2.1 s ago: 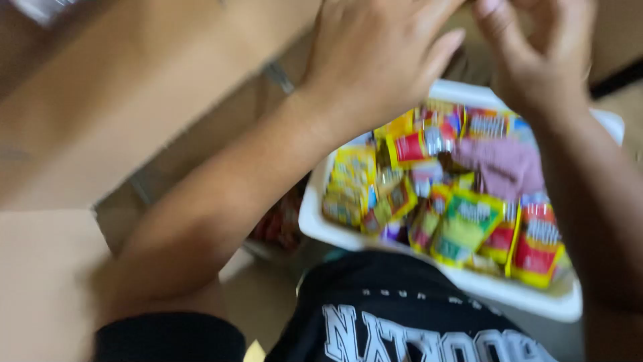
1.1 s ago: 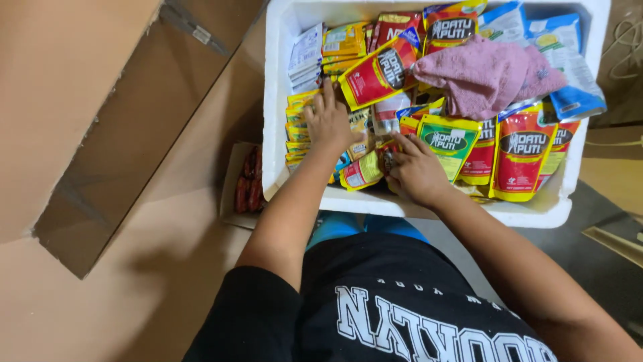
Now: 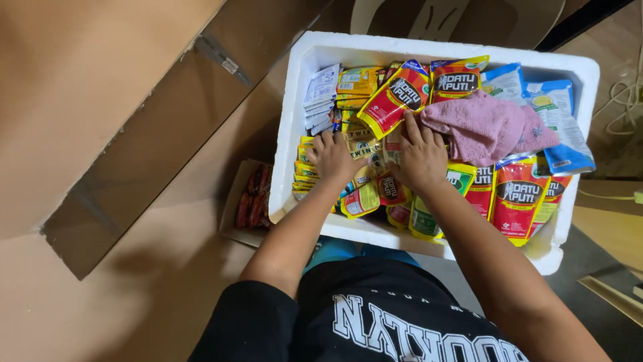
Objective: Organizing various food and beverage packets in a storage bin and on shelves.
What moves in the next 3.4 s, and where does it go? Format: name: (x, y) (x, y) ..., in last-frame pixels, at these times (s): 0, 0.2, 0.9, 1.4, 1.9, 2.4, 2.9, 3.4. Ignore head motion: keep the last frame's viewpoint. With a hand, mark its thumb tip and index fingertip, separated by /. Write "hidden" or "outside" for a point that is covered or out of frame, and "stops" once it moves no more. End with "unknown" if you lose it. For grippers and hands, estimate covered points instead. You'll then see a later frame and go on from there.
gold twin-pack coffee sachets: (364, 151) (368, 153) (375, 159) (363, 159) (369, 146) (362, 147) (368, 133) (406, 8)
left hand: (368, 162)/(340, 137) (372, 167)/(357, 144) (374, 165)/(363, 154) (356, 162)/(350, 139) (330, 147)/(319, 132) (322, 153)/(315, 140) (327, 136)/(315, 127) (326, 33)/outside
right hand: (392, 167)/(401, 130) (394, 166)/(403, 125) (397, 152)/(414, 111) (415, 138)/(420, 95) (389, 156)/(394, 125) (391, 158)/(389, 142) (403, 132)/(402, 125) outside

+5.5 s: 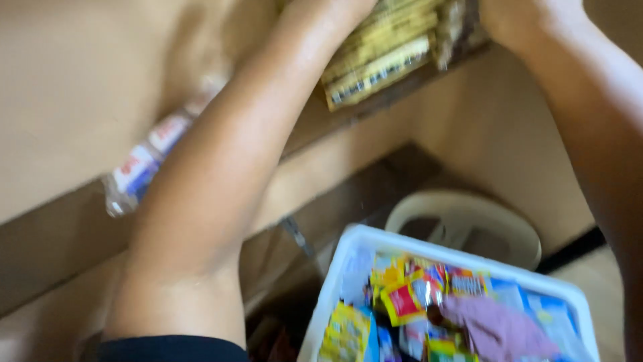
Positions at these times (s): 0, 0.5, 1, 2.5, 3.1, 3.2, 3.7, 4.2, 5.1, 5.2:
pink cloth: (497, 328) (497, 328) (497, 328) (450, 302) (455, 299) (451, 297) (444, 297) (444, 290) (460, 304) (460, 307)
long strip of red Nescafe sachets: (423, 252) (423, 252) (423, 252) (423, 252) (423, 252) (423, 252) (420, 253) (421, 251) (398, 294) (401, 295)
white and red sachet: (414, 339) (414, 339) (414, 339) (427, 275) (429, 271) (428, 267) (439, 261) stops
left hand: (403, 39)/(399, 26) (403, 248)/(403, 234) outside/(389, 358) (406, 279)/(409, 277) (409, 264)/(392, 259) (407, 260)/(395, 262) (436, 279)/(417, 271) (427, 256)/(423, 257) (380, 295)/(379, 298) (379, 295)/(383, 299)
right hand: outside/(511, 3) (441, 255)/(437, 241) outside/(418, 342) (439, 330)/(432, 309) (442, 341)/(447, 313) (445, 317)/(451, 294) (437, 297)/(443, 275) (436, 295)/(442, 274) (439, 301)/(444, 278) (441, 303)/(444, 281)

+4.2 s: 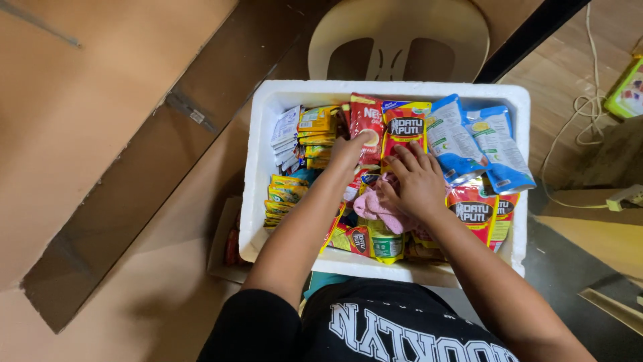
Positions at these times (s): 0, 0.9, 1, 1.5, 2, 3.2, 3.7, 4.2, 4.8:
pink cloth: (382, 205) (399, 252) (399, 262) (398, 339) outside stops
long strip of red Nescafe sachets: (366, 127) (339, 188) (340, 191) (357, 110) (432, 72) (400, 143) (398, 155) (357, 129) (309, 120)
left hand: (372, 133)/(369, 132) (317, 197)/(318, 198) (313, 201)/(320, 201) (290, 150)/(308, 133) outside/(382, 19) (320, 190)/(325, 175) (404, 140)/(368, 65) (272, 100)/(288, 46) (243, 118)/(241, 77)
right hand: (383, 183)/(389, 157) (386, 188)/(392, 159) (388, 191)/(392, 162) (389, 189)/(401, 151) (404, 154)/(402, 138) (471, 110)/(468, 94) (508, 86)/(505, 69) (382, 165)/(380, 146) (468, 150)/(461, 148)

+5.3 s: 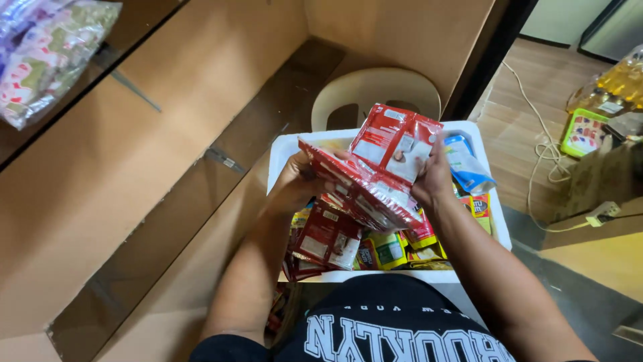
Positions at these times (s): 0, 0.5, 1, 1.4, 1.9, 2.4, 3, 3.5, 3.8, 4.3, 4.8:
long strip of red Nescafe sachets: (370, 181) (362, 149) (368, 157) (399, 164) (401, 151) (359, 178) (407, 146) (382, 155) (378, 168) (419, 122) (388, 149)
left hand: (333, 186)/(336, 157) (335, 126)/(331, 114) (334, 138)/(343, 135) (343, 172)/(347, 166) (338, 156)/(333, 144) (341, 96)/(340, 90) (351, 198)/(339, 190) (357, 132)/(331, 129) (355, 111)/(322, 110) (349, 199)/(348, 190) (341, 134)/(337, 137)
right hand: (451, 132)/(408, 132) (413, 166)/(393, 153) (406, 177)/(397, 160) (445, 127)/(426, 122) (439, 132)/(456, 102) (371, 179)/(389, 131) (447, 117)/(457, 95) (408, 148)/(418, 120) (397, 152)/(385, 127) (464, 95)/(462, 64) (412, 142)/(422, 113)

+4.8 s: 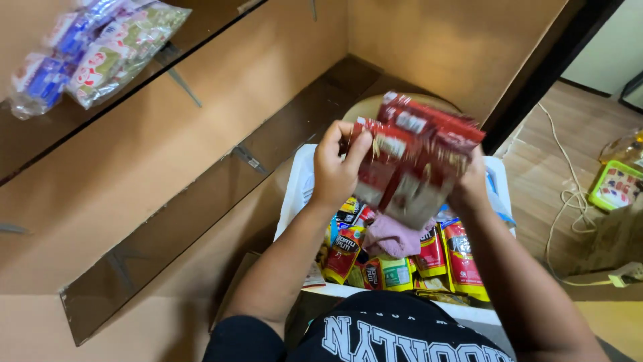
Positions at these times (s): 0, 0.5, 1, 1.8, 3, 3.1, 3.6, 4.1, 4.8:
pink cloth: (395, 237) (395, 237) (395, 237) hidden hidden hidden hidden hidden (368, 219)
long strip of red Nescafe sachets: (414, 159) (399, 165) (385, 100) outside outside outside outside hidden hidden
left hand: (371, 138)/(366, 141) (365, 127)/(358, 126) (344, 121)/(303, 64) outside outside outside outside unknown
right hand: (439, 155)/(452, 128) (421, 161)/(430, 124) (428, 74)/(404, 95) outside outside outside outside outside (370, 229)/(363, 195)

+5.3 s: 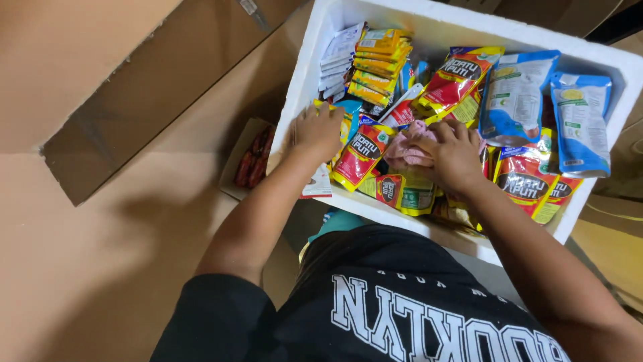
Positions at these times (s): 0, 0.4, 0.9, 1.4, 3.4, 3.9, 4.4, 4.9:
pink cloth: (414, 149) (421, 143) (429, 99) (438, 161) (438, 161) (438, 161) (438, 161) (424, 146)
single red Nescafe sachet: (318, 182) (314, 160) (411, 161) (486, 150) hidden hidden hidden hidden
left hand: (340, 147)/(338, 112) (310, 187)/(320, 166) (411, 106)/(423, 96) (446, 93)/(474, 83) unknown
right hand: (413, 172)/(412, 142) (423, 163)/(426, 138) (423, 136)/(446, 94) (488, 123)/(483, 70) unknown

